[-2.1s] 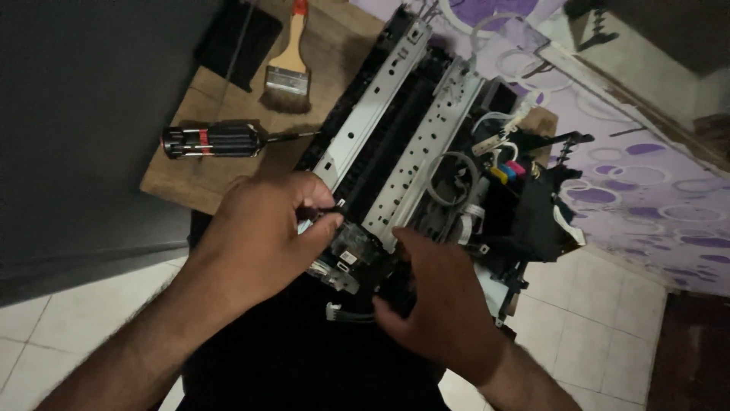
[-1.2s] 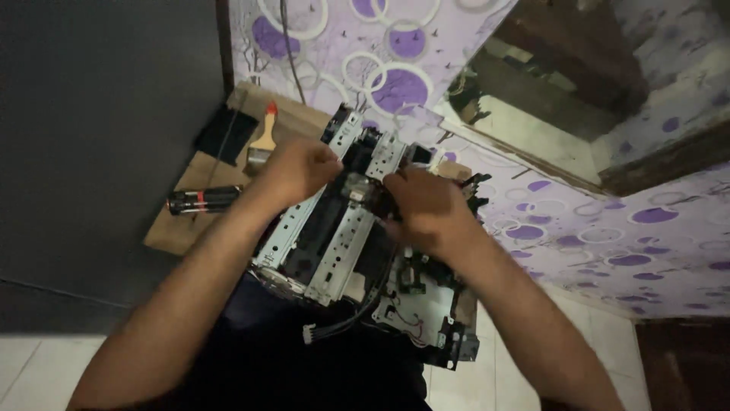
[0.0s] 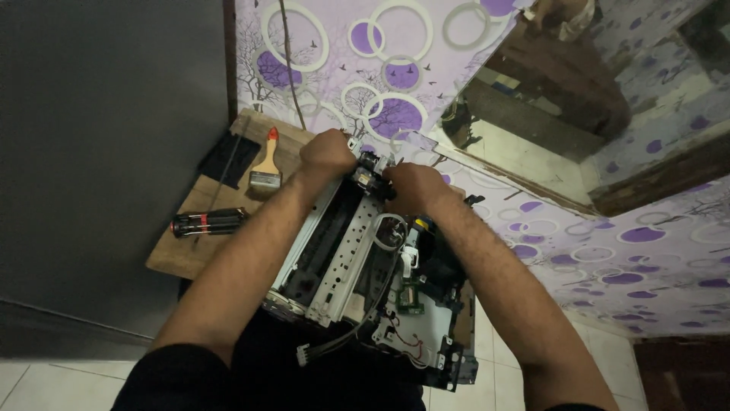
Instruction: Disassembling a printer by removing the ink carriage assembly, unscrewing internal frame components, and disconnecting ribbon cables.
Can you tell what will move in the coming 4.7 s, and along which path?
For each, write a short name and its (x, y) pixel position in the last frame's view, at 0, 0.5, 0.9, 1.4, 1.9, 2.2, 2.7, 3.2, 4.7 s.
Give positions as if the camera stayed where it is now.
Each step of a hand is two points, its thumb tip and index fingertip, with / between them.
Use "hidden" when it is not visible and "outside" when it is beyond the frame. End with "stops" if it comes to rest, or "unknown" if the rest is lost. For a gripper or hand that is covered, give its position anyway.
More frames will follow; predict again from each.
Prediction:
opened printer chassis: (382, 257) (382, 257) (382, 257) (382, 257) (382, 257) (382, 257) (382, 257) (377, 267) (431, 288)
left hand: (349, 149)/(346, 151) (341, 151)/(341, 157) (270, 203)/(276, 188) (227, 209)/(228, 182) (225, 237)/(231, 197) (227, 214)/(240, 179) (262, 230)/(265, 204) (297, 239)/(288, 227) (380, 210)/(399, 208)
right hand: (388, 205)/(388, 183) (403, 208)/(405, 172) (491, 306)/(510, 260) (478, 306)/(490, 294) (467, 323)/(469, 306) (475, 315)/(502, 304) (478, 324)/(517, 325) (486, 323)/(477, 302) (554, 376)/(510, 352)

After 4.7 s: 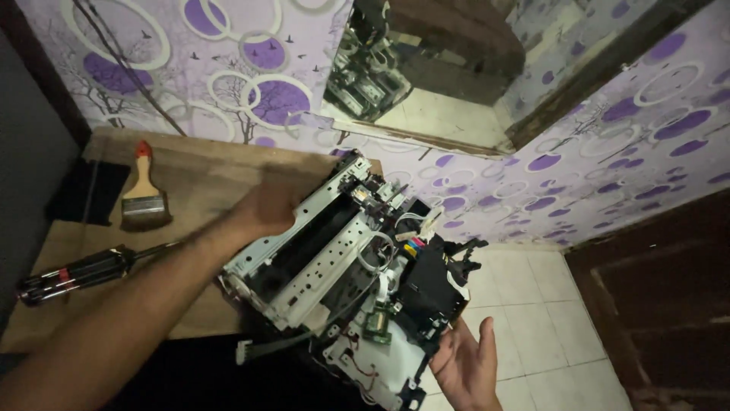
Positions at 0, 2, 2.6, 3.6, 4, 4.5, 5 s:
opened printer chassis: (359, 274) (322, 279) (330, 291) (312, 271) (336, 271) (312, 258) (280, 258)
left hand: (283, 213)/(305, 204) (150, 410)/(165, 337) outside/(167, 366) (149, 244)/(165, 220) (174, 258)/(182, 238) (164, 186)/(169, 185) (134, 174)/(144, 161)
right hand: (490, 318)/(448, 309) (457, 303)/(447, 311) (450, 325)/(442, 322) (386, 383)/(379, 371) (415, 379)/(406, 360) (363, 386)/(359, 369) outside/(291, 403)

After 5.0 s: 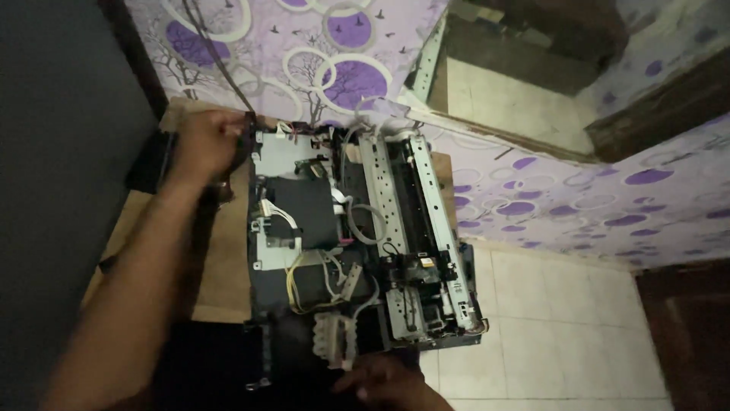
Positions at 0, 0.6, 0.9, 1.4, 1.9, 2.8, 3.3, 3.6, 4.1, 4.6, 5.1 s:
black ink cartridge holder with colored tabs: (303, 212) (303, 212) (284, 173) (272, 167) (275, 192) (224, 209) (156, 220) (148, 219) (199, 223) (243, 194) (239, 151)
small black plastic cover: hidden hidden hidden hidden hidden (289, 185) (273, 184) (294, 127) (337, 123) (304, 189) (302, 189)
left hand: (231, 136)/(241, 125) (285, 251)/(304, 176) (264, 217)/(284, 136) (242, 198)/(282, 145) (240, 247)/(275, 151) (187, 261)/(239, 173) (122, 289)/(158, 176) (113, 287)/(148, 170) (166, 285)/(191, 178) (231, 249)/(238, 152) (223, 193)/(237, 114)
right hand: (364, 397)/(347, 378) outside/(437, 391) (513, 380)/(480, 336) (505, 362)/(480, 328) (450, 258)/(443, 239) (370, 230)/(354, 204) (291, 200)/(266, 160) (323, 155)/(298, 115) (346, 129)/(319, 111) (312, 209)/(283, 155) (325, 207)/(307, 168)

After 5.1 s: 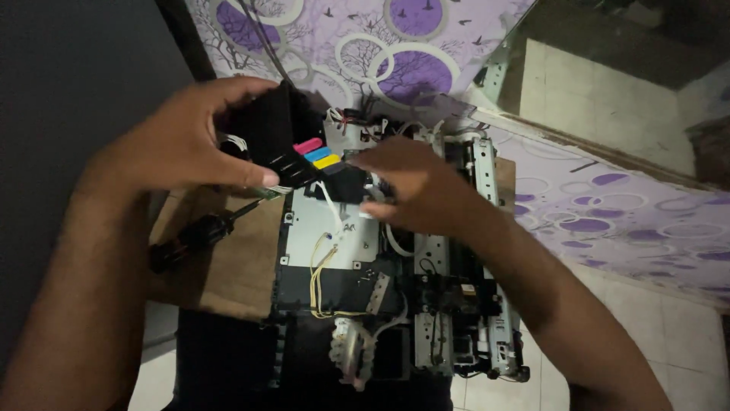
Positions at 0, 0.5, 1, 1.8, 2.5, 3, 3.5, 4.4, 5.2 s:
small black sliding carriage: (459, 296) (459, 296) (459, 296) (459, 296) (459, 296) (459, 296) (460, 302) (465, 159) (452, 156)
black ink cartridge holder with colored tabs: (279, 137) (304, 166) (338, 180) (342, 188) stops
small black plastic cover: (344, 183) (381, 147) (383, 159) (393, 170) stops
black and red multi-bit screwdriver: (198, 237) (198, 237) (198, 237) (198, 237) (183, 262) (170, 279) (201, 398) outside outside
left hand: (260, 187)/(281, 95) (282, 218)/(309, 122) (324, 221)/(335, 132) (214, 235)/(203, 192) (240, 227)/(236, 213) (194, 260)/(197, 246) (173, 339)/(169, 310) (247, 377)/(256, 364) (271, 378)/(289, 366)
right hand: (368, 207)/(353, 162) (385, 175)/(378, 131) (382, 184)/(384, 135) (498, 293)/(509, 241) (490, 378)/(504, 313) (545, 404)/(571, 350) (489, 339)/(473, 288) (483, 188)/(463, 140) (474, 177)/(451, 140)

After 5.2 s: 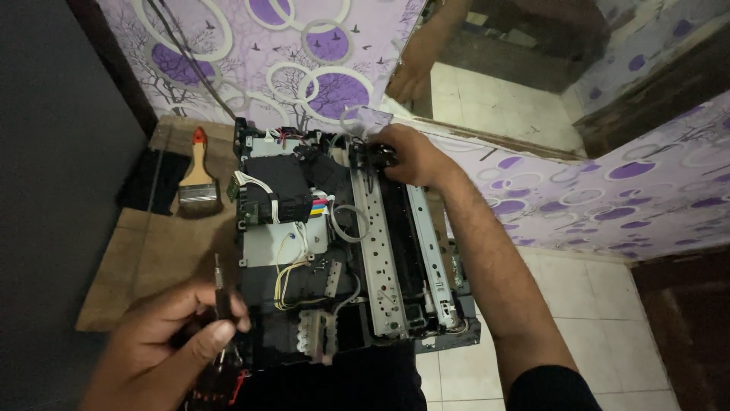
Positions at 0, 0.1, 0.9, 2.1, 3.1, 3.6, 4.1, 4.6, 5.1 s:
small black sliding carriage: (374, 155) (372, 158) (382, 170) stops
black and red multi-bit screwdriver: (226, 354) (230, 361) (452, 356) (404, 305) (329, 273) (353, 269) (406, 273) (359, 255) (450, 283)
left hand: (226, 330)/(242, 324) (233, 333)/(248, 327) (440, 306)/(440, 302) (402, 336)/(406, 282) (346, 302)/(343, 248) (375, 292)/(340, 234) (408, 310)/(397, 242) (357, 271)/(366, 234) (429, 318)/(451, 270)
right hand: (396, 171)/(372, 143) (394, 171)/(372, 146) (443, 382)/(459, 305) (437, 288)/(404, 226) (364, 310)/(363, 271) (370, 286)/(377, 272) (423, 288)/(428, 274) (475, 351)/(486, 330) (495, 321)/(505, 304)

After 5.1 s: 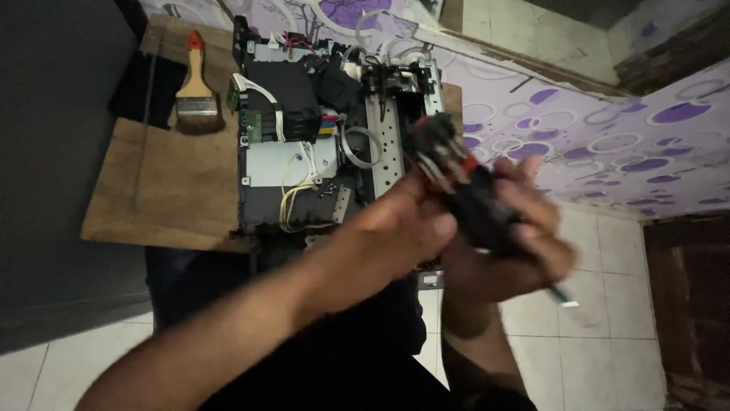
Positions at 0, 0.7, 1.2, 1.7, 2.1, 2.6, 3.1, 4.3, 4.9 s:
black and red multi-bit screwdriver: (470, 200) (480, 299) (474, 304) (472, 312) (465, 310) (493, 286) (441, 210) (438, 181) (440, 183)
left hand: (442, 234)/(471, 188) (241, 229)/(233, 231) (232, 218)/(240, 232) (219, 198)/(223, 216) (213, 187)/(224, 184) (199, 188)/(192, 203) (347, 226)/(353, 214) stops
right hand: (514, 244)/(528, 227) (499, 254)/(475, 244) (490, 258)/(460, 243) (485, 269)/(456, 257) (482, 266)/(454, 249) (508, 247)/(478, 229) (432, 224)/(413, 217) (405, 209)/(397, 213) (404, 212)/(396, 216)

